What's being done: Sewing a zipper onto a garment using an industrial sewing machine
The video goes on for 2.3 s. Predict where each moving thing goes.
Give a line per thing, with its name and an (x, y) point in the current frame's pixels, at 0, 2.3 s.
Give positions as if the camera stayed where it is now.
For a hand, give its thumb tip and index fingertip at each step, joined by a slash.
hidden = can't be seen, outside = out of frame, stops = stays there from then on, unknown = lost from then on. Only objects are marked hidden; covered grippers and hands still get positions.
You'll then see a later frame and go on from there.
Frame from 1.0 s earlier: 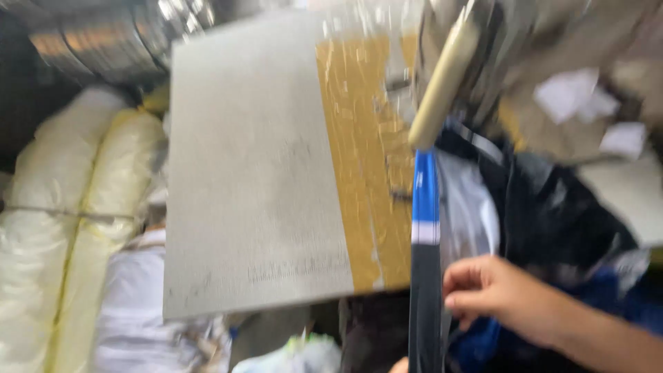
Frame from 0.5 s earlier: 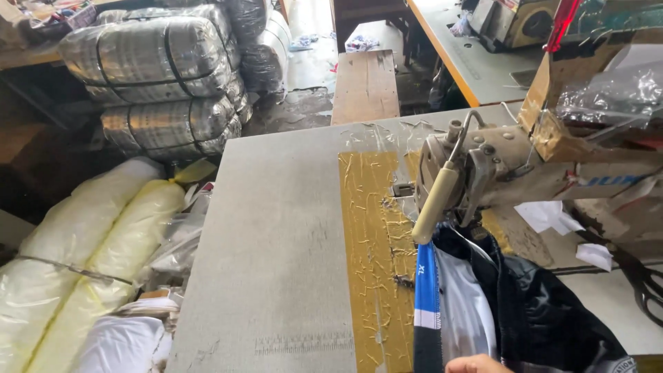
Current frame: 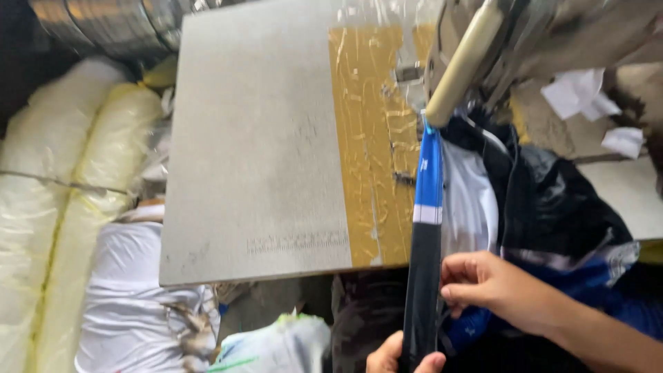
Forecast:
black, blue and white shorts: (502, 220) (501, 189)
left hand: (441, 357)/(433, 341) (425, 297)/(420, 314)
right hand: (437, 297)/(435, 298) (431, 222)/(422, 218)

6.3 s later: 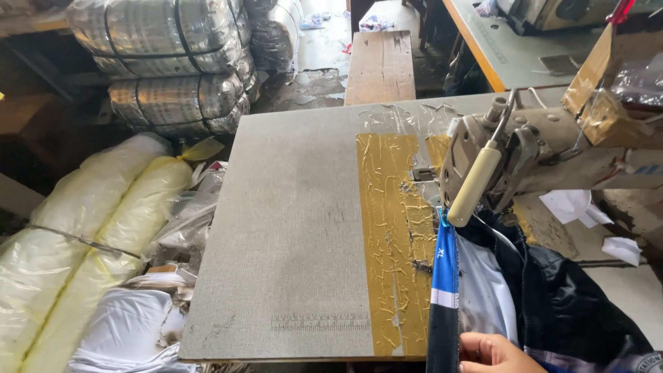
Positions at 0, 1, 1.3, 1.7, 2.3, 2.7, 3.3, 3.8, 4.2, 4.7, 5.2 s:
black, blue and white shorts: (523, 298) hidden hidden (500, 302) (513, 303) (542, 294) (533, 304) (524, 314) (524, 320) (518, 318) (516, 315)
small metal needle: hidden hidden hidden hidden hidden (490, 292) (485, 329) (471, 357) outside hidden hidden

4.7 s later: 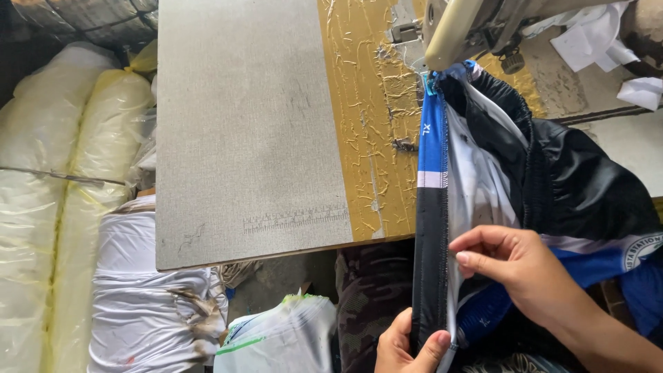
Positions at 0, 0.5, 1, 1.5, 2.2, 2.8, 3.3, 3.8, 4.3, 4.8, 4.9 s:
black, blue and white shorts: (510, 192) (508, 190) (506, 178) (510, 194) (508, 193) (501, 195) (503, 194) (501, 195) (506, 196) (500, 183) (502, 181)
small metal needle: hidden hidden hidden (471, 234) hidden hidden hidden hidden hidden (442, 212) (443, 211)
left hand: (450, 332)/(444, 314) (435, 332)/(435, 309) (390, 311)/(414, 299) (370, 300)/(406, 285) (418, 336)/(417, 324) (422, 337)/(424, 333) (424, 336)/(421, 343) (426, 335)/(430, 331) (403, 333)/(417, 318) (417, 332)/(423, 323) (417, 333)/(424, 328)
right hand: (456, 261)/(449, 253) (450, 257)/(446, 250) (462, 220)/(450, 219) (436, 247)/(436, 240) (432, 241)/(440, 248) (435, 268)/(432, 265) (435, 279)/(435, 281) (438, 276)/(438, 278) (452, 258)/(432, 247) (444, 221)/(433, 204) (446, 216)/(436, 200)

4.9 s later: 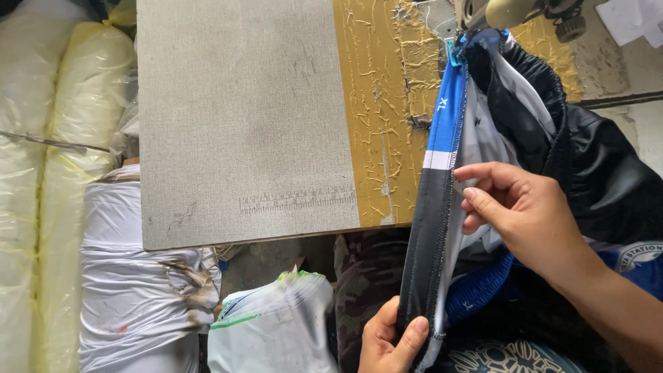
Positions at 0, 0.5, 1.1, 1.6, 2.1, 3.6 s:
black, blue and white shorts: (530, 161) (529, 168) (528, 172) stops
left hand: (425, 318)/(431, 313) (429, 321)/(432, 318) (426, 320)/(428, 321) (427, 322)/(432, 321) (427, 323)/(425, 335) (426, 330)/(429, 336)
right hand: (463, 196)/(452, 179) (447, 207)/(434, 198) (442, 225)/(438, 222) (440, 229)/(434, 226) (439, 234)/(431, 228) (435, 254)/(429, 258)

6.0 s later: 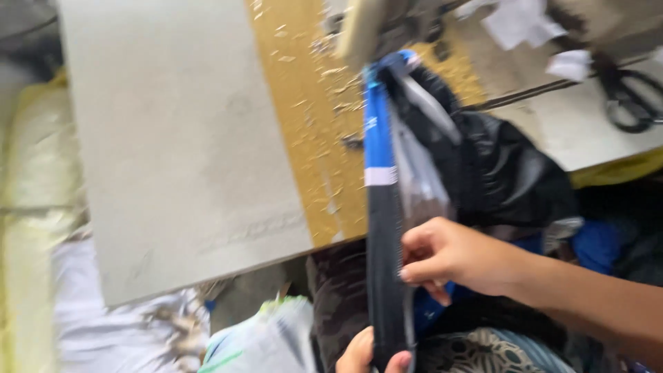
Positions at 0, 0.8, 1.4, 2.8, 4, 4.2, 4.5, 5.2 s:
left hand: (406, 352)/(397, 331) (405, 358)/(404, 360) (404, 360)/(403, 366) (376, 359)/(388, 343) (381, 356)/(395, 339) (381, 358)/(393, 337) (382, 357)/(395, 339) (383, 358)/(396, 344)
right hand: (400, 282)/(406, 283) (400, 279)/(401, 281) (403, 289)/(415, 291) (390, 294)/(398, 294) (393, 283)/(399, 287) (393, 293)/(404, 298) (391, 287)/(394, 292) (392, 294)/(395, 298)

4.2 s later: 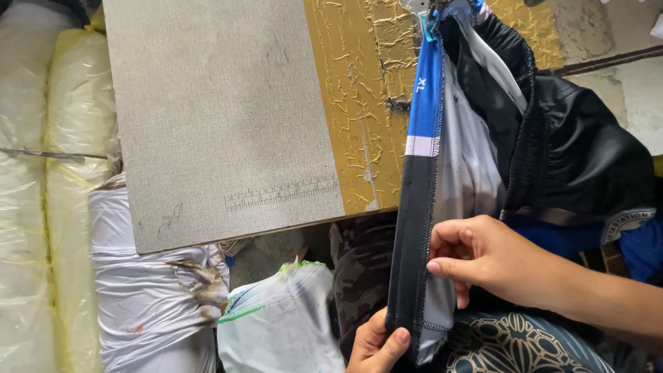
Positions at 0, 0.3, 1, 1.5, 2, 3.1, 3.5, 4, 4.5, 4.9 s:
left hand: (406, 331)/(419, 312) (407, 329)/(421, 314) (409, 331)/(422, 319) (408, 331)/(421, 310) (407, 332)/(419, 318) (410, 334)/(424, 319) (412, 335)/(421, 335) stops
right hand: (426, 268)/(437, 274) (425, 262)/(427, 267) (425, 269)/(428, 273) (424, 295)/(431, 300) (425, 278)/(428, 284) (424, 306)/(421, 309) (429, 282)/(422, 288) (421, 247)/(412, 246) (421, 253)/(414, 255) (419, 250)/(415, 249)

